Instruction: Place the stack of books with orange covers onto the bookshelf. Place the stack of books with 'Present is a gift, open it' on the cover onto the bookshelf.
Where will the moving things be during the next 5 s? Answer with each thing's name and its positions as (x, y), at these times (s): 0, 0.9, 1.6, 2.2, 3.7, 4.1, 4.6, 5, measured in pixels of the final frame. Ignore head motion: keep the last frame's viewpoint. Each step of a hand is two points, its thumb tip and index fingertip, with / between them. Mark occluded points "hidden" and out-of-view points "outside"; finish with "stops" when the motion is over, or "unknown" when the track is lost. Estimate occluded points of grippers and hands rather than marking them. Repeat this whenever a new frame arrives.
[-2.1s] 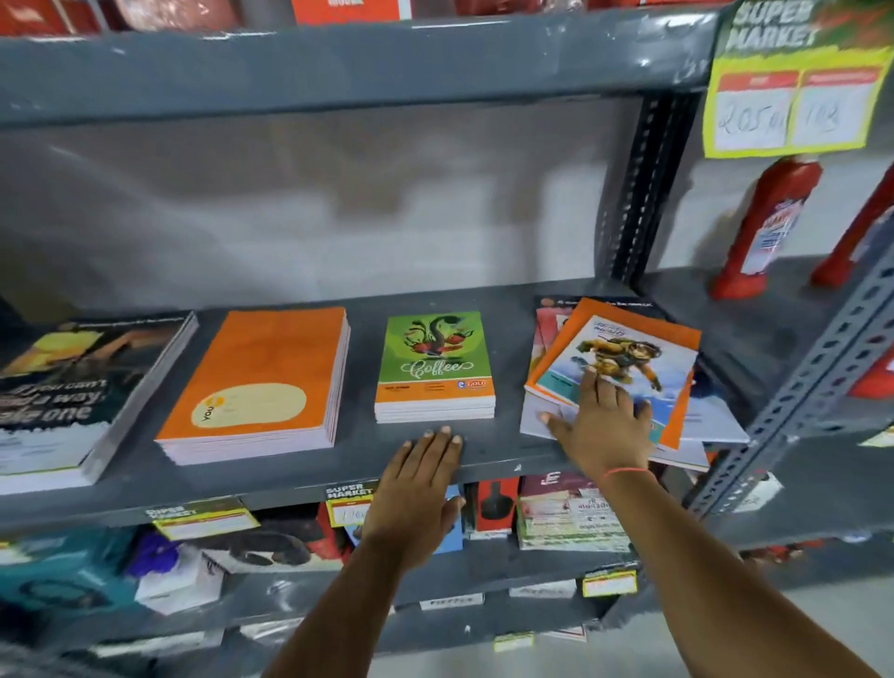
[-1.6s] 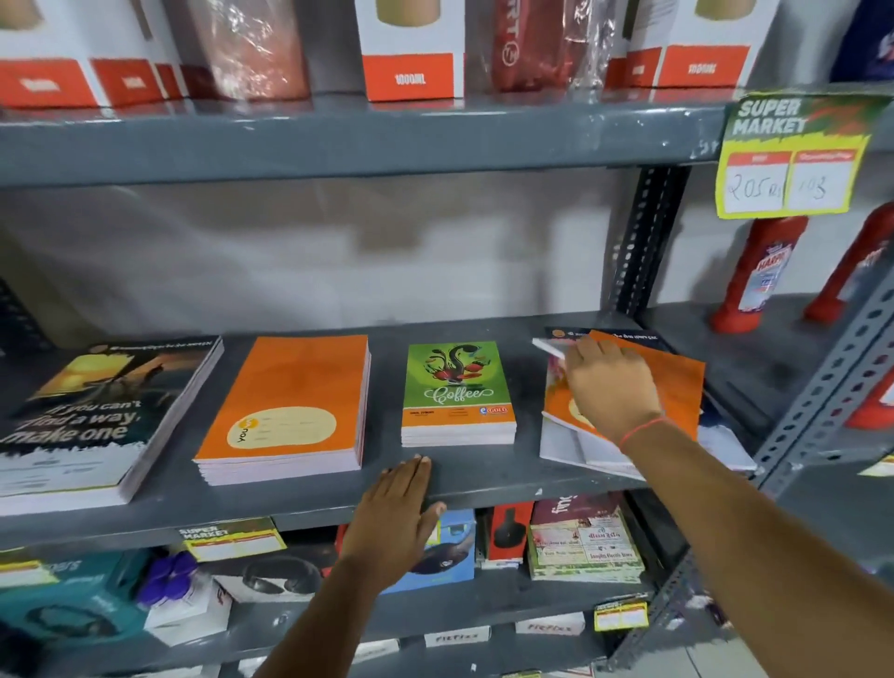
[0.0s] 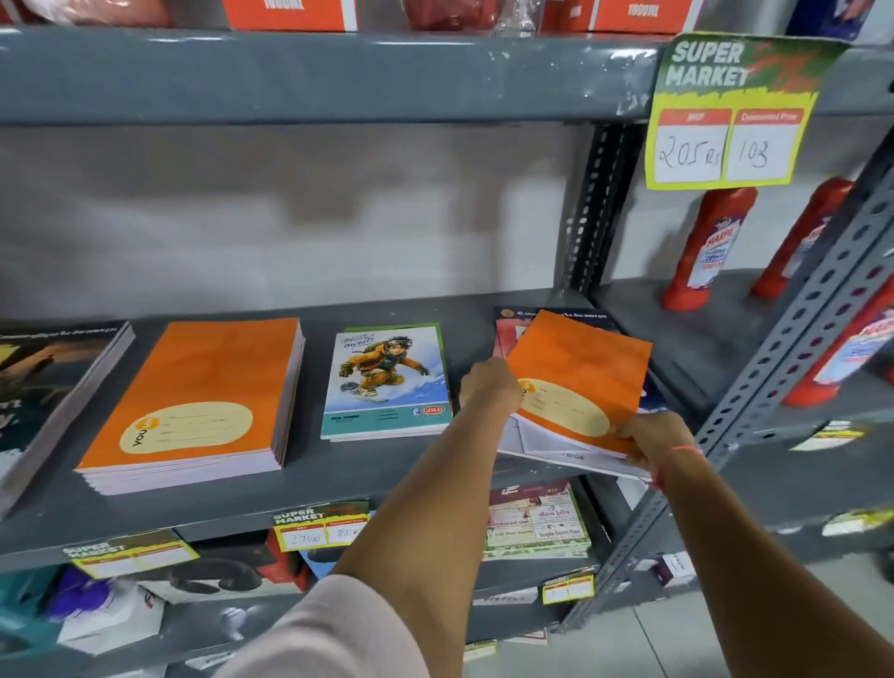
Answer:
orange-cover notebooks: (577, 380) (230, 347) (182, 398) (198, 402) stops
'Present is a gift, open it' notebooks: (566, 405) (566, 405) (566, 405) (568, 382) hidden outside outside outside
left hand: (506, 385)/(500, 385) (130, 394)/(114, 398) (58, 459)/(68, 453) (458, 406)/(465, 416) unknown
right hand: (619, 438)/(616, 441) (317, 376)/(309, 372) (249, 427)/(268, 416) (571, 410)/(578, 390) unknown

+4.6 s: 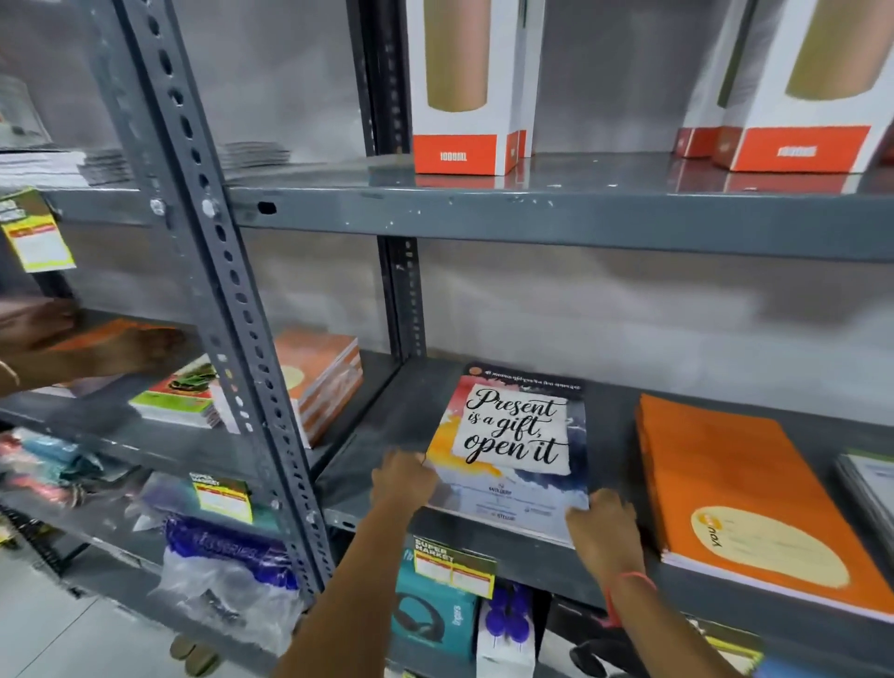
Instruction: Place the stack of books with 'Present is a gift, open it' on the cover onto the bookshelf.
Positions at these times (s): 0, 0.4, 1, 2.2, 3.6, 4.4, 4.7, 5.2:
'Present is a gift, open it' notebooks: hidden hidden outside outside (505, 448) (509, 442) stops
left hand: (421, 471)/(424, 480) (463, 456)/(454, 442) outside outside (442, 488)/(430, 447) (433, 504)/(423, 461) (426, 501)/(424, 462) (423, 494)/(421, 462)
right hand: (582, 520)/(583, 514) (621, 475)/(630, 452) outside outside (545, 509)/(582, 471) (557, 537)/(584, 486) (560, 532)/(583, 485) (562, 531)/(584, 486)

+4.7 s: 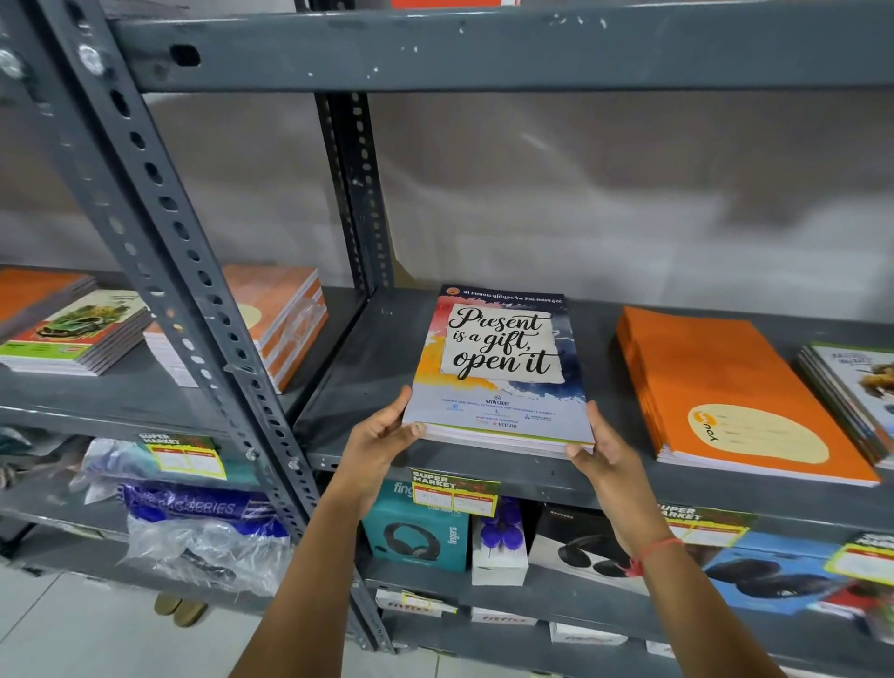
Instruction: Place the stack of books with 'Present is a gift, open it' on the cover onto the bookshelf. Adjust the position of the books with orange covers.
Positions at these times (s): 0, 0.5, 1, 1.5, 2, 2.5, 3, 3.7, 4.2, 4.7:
left hand: (421, 432)/(412, 394) (417, 425)/(409, 394) (417, 420)/(412, 392) (413, 422)/(411, 393) (411, 423)/(407, 398) (636, 431)/(617, 383) (719, 443)/(670, 403) (692, 451)/(665, 412) (685, 442)/(663, 411) (684, 436)/(660, 413)
right hand: (564, 445)/(581, 398) (565, 445)/(582, 399) (565, 440)/(581, 400) (565, 441)/(582, 403) (566, 441)/(582, 408) (822, 426)/(816, 392) (853, 473)/(852, 419) (850, 466)/(843, 419) (843, 466)/(839, 424) (842, 464)/(839, 427)

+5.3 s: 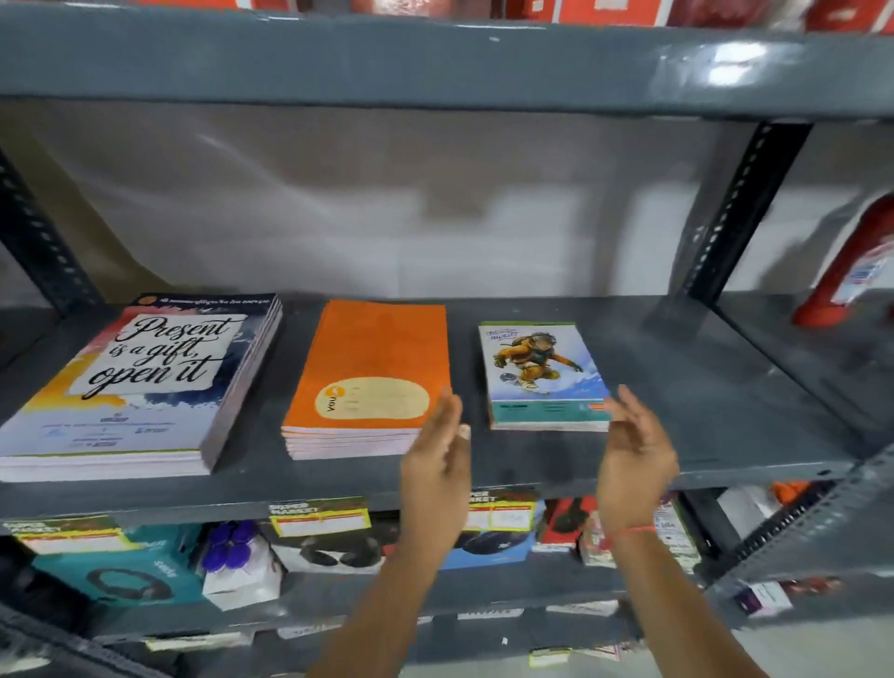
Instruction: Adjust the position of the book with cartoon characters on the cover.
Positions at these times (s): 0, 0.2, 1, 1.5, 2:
left hand: (462, 425)/(440, 385) (512, 422)/(481, 389) (508, 418)/(492, 389) (499, 418)/(486, 398) (497, 416)/(485, 397)
right hand: (609, 410)/(605, 387) (626, 411)/(636, 388) (619, 413)/(613, 383) stops

